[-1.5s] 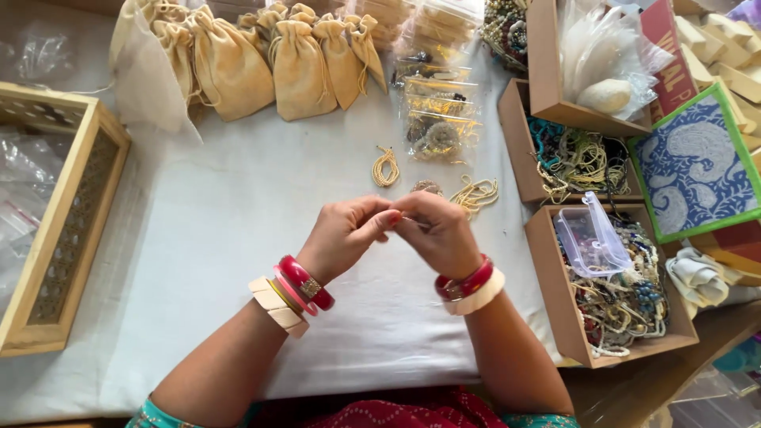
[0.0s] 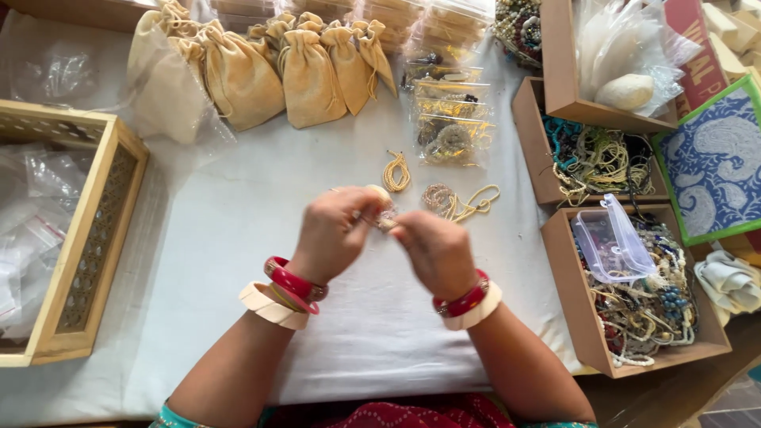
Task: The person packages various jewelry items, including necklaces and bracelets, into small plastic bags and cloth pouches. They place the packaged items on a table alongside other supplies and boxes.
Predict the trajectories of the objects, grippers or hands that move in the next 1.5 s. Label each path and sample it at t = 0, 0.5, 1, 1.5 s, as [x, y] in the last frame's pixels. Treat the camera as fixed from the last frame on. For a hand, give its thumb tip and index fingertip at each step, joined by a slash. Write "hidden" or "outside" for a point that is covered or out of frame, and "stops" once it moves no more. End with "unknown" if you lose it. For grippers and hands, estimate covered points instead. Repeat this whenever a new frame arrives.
cream cord necklace with pendant: [384, 214] [375, 202] [402, 230] [390, 229]
left hand: [378, 202]/[386, 198] [360, 193]/[375, 184] [400, 223]/[405, 235] [389, 219]/[389, 214]
right hand: [389, 232]/[397, 224] [380, 233]/[387, 221] [410, 224]/[406, 205] [395, 210]/[392, 205]

